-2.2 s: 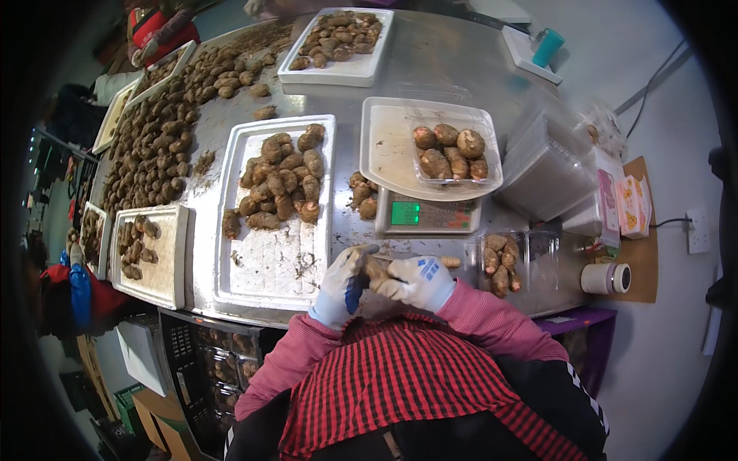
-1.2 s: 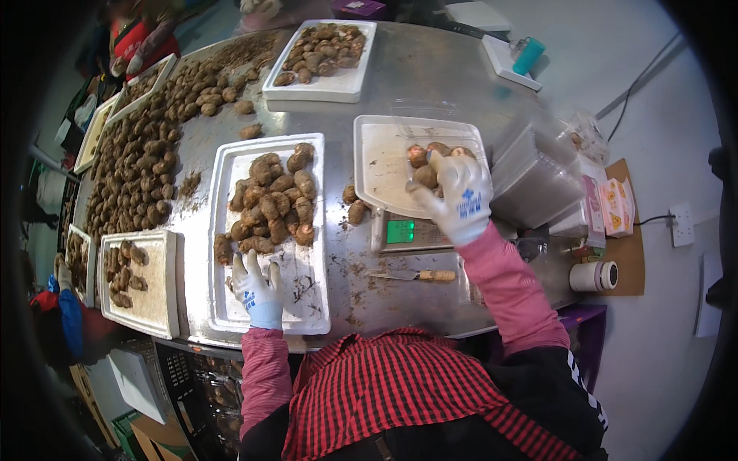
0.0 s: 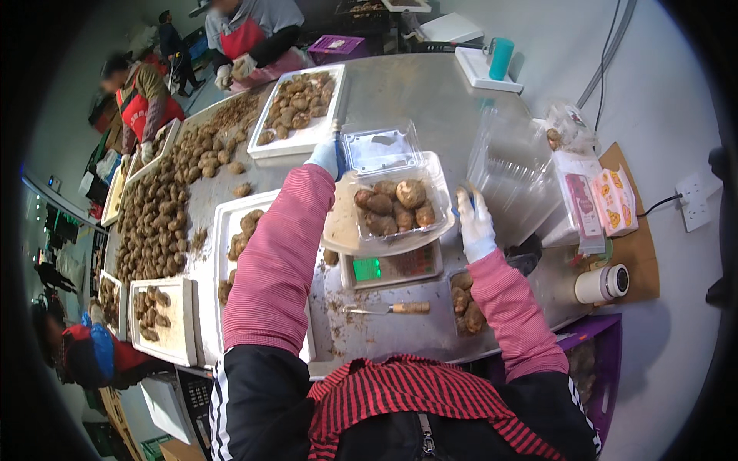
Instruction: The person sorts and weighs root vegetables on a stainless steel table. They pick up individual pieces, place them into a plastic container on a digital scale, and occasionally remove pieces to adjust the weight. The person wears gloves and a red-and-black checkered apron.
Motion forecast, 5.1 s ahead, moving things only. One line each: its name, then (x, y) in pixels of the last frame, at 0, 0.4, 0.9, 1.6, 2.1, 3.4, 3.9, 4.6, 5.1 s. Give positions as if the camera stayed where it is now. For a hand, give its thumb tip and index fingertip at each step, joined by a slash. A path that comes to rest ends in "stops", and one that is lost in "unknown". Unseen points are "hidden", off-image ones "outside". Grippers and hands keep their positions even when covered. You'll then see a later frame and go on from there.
clear clamshell box of taro: (394, 205) (397, 208) (397, 207) (228, 397) (296, 449) (240, 397) (243, 411) hidden hidden
clear plastic clamshell box: hidden hidden hidden hidden hidden (548, 146) (383, 207) stops
left hand: (336, 114)/(358, 128) (364, 229)/(376, 212) (363, 231)/(366, 222) (228, 420)/(219, 396) (287, 460)/(283, 454) (209, 389)/(207, 380) (227, 407)/(223, 399) (224, 373)/(220, 364) (230, 370)/(221, 365)
right hand: (461, 194)/(463, 189) (450, 197)/(449, 194) (446, 211)/(439, 202) (298, 427)/(291, 423) (298, 333)/(319, 335) (551, 148)/(551, 143) (398, 219)/(392, 203) (454, 190)/(451, 165) (563, 127)/(565, 118)

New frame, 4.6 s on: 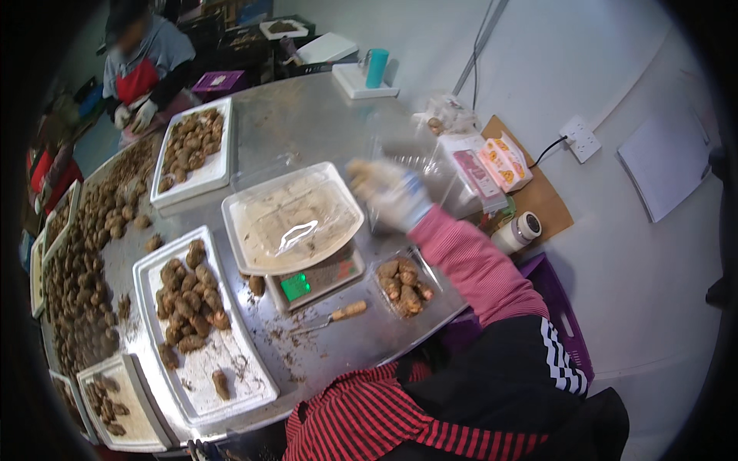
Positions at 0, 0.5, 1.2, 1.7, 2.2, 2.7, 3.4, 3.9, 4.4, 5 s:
slender brown taro: (220, 384) (220, 384) (220, 384) (222, 383) (225, 400) (233, 385) (241, 398) (236, 398) (242, 403) (245, 406)
brown taro with pink tip: (219, 320) (219, 320) (219, 320) (219, 320) (230, 316) (228, 347) (242, 376) (233, 374) (235, 376) hidden
oval brown taro: hidden hidden hidden hidden hidden (207, 337) (213, 330) (230, 363) (227, 364) (237, 385)
left hand: (201, 445)/(193, 438) (206, 438)/(195, 436) (233, 420)/(218, 417) (225, 382)/(210, 365) (204, 389)/(213, 383) (205, 364)/(210, 346) (221, 378)/(229, 364) (224, 372)/(218, 356) (226, 375)/(217, 355) (219, 382)/(230, 367)
right hand: (359, 186)/(352, 164) (442, 114)/(443, 106) (337, 272)/(320, 269) (226, 333)/(216, 316) (196, 304)/(197, 284) (215, 344)/(216, 340) (215, 337)/(201, 313) (238, 361)/(227, 337) (239, 367)/(219, 339) (234, 317)/(225, 299)

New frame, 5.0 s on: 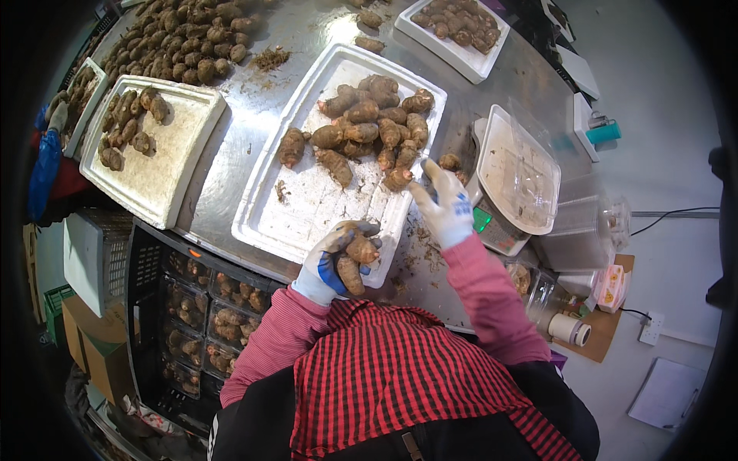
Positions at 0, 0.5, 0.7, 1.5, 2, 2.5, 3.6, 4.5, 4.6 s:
slender brown taro: (349, 274) (342, 273) (342, 269) (433, 229) (496, 199) hidden (520, 180) stops
oval brown taro: (361, 248) (358, 247) (363, 250) (456, 209) (515, 182) (538, 197) stops
plump brown taro: (398, 179) (404, 197) (406, 210) (420, 235) (501, 265) (512, 273) (421, 247) (367, 234) (365, 233)
left hand: (345, 229)/(368, 225) (356, 241)/(364, 236) (358, 237)/(363, 230) (417, 239)/(410, 235) (535, 159)/(525, 170) (539, 199)/(546, 184) (410, 237)/(426, 229) (354, 231)/(369, 214) (351, 230)/(367, 215)
right hand: (415, 189)/(420, 166) (421, 191)/(404, 192) (422, 205)/(402, 207) (438, 233)/(427, 210) (510, 267)/(497, 251) (528, 274)/(515, 258) (440, 247)/(441, 238) (396, 223)/(401, 224) (397, 220)/(401, 221)

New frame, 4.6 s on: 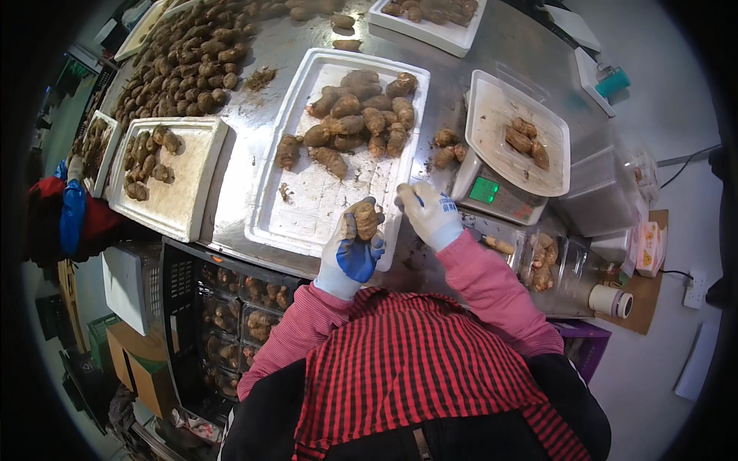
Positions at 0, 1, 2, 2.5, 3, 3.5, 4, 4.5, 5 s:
clear clamshell box of taro: (541, 262) (541, 262) (541, 262) (541, 262) (541, 262) (541, 262) (529, 256) (517, 293) (526, 162)
clear plastic clamshell box: (525, 141) (525, 141) (525, 141) (525, 141) (525, 141) (525, 141) (521, 138) (508, 142) (340, 187)
slender brown taro: (518, 141) (518, 141) (518, 141) (518, 141) (518, 141) (518, 141) (503, 132) (478, 130) (294, 194)
oval brown taro: (540, 156) (540, 156) (540, 156) (540, 156) (540, 156) (540, 156) (531, 149) (499, 152) (324, 200)
plump brown taro: (364, 219) (362, 220) (359, 240) (414, 241) (501, 259) hidden hidden hidden hidden
left hand: (350, 218)/(366, 201) (341, 217)/(367, 204) (334, 220)/(373, 215) (394, 223)/(417, 205) (444, 239)/(446, 240) (402, 232)/(407, 229) (468, 111)/(451, 95) (432, 102)/(438, 93) (267, 200)/(267, 178)
right hand: (393, 201)/(402, 202) (392, 201)/(397, 199) (395, 200)/(398, 192) (413, 257)/(421, 217) (499, 269)/(505, 257) (573, 267)/(575, 265) (543, 279)/(541, 278) (538, 313)/(535, 305) (560, 154)/(553, 149)

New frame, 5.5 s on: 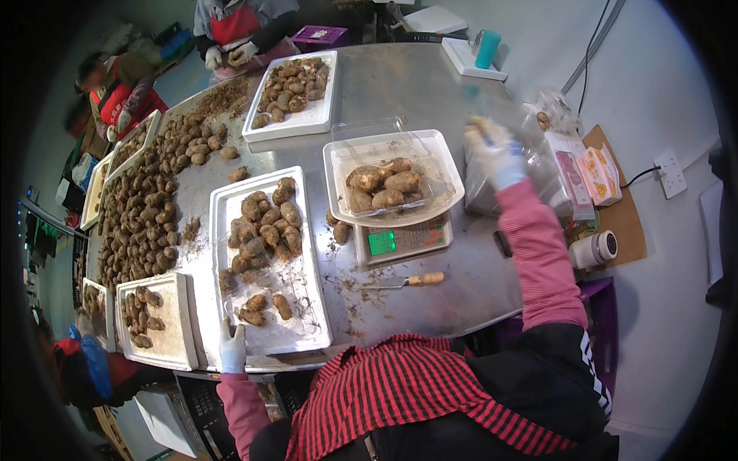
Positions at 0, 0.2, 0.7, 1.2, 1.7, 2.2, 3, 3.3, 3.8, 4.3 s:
clear plastic clamshell box: hidden hidden (533, 124) (494, 271) (484, 279) (485, 272) (478, 266) (474, 271) stops
large pink-tipped taro: hidden hidden hidden hidden hidden hidden (367, 182) (321, 150) (316, 178) (434, 280)
left hand: (240, 326)/(229, 317) (232, 319)/(221, 312) (220, 329)/(216, 319) (335, 208)/(339, 184) (407, 187)/(408, 165) (464, 284)/(467, 271) (389, 196)/(389, 171) (319, 144)/(321, 133) (298, 178)/(305, 159) (438, 279)/(426, 257)
right hand: (472, 130)/(475, 121) (528, 161)/(530, 154) (545, 134)/(542, 132) (473, 286)/(482, 286) (449, 295)/(457, 287) (450, 306)/(456, 294) (451, 287)/(447, 268) (459, 269)/(460, 250) (369, 193)/(358, 168) (434, 292)/(430, 262)

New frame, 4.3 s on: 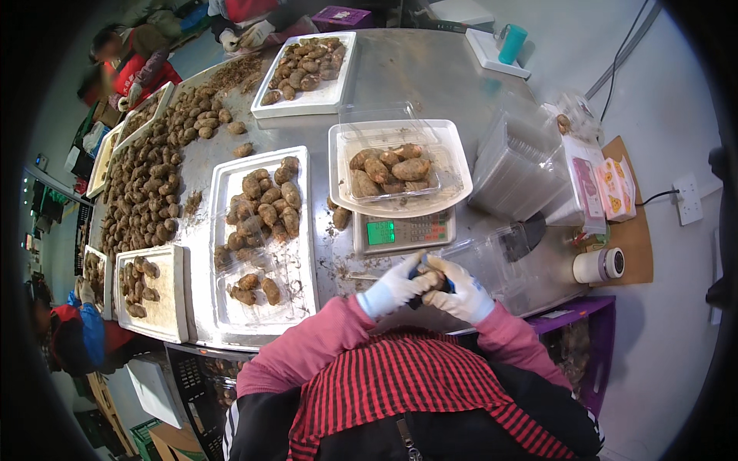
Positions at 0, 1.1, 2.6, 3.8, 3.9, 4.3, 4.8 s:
large pink-tipped taro: (430, 278) (442, 136) (455, 157) (407, 172) stops
elongated brown taro: hidden hidden hidden (334, 150) (346, 160) (359, 163) (375, 168)
left hand: (435, 278)/(426, 252) (315, 192)/(322, 179) (401, 151)/(400, 142) (331, 145)/(322, 133) (344, 157)/(334, 142) (398, 184)/(399, 164) (286, 243)/(287, 230)
right hand: (429, 291)/(429, 258) (435, 135)/(445, 115) (478, 145)/(469, 138) (464, 130)/(461, 127) (471, 146)/(465, 140) (492, 211)/(489, 204) (475, 297)/(471, 275)

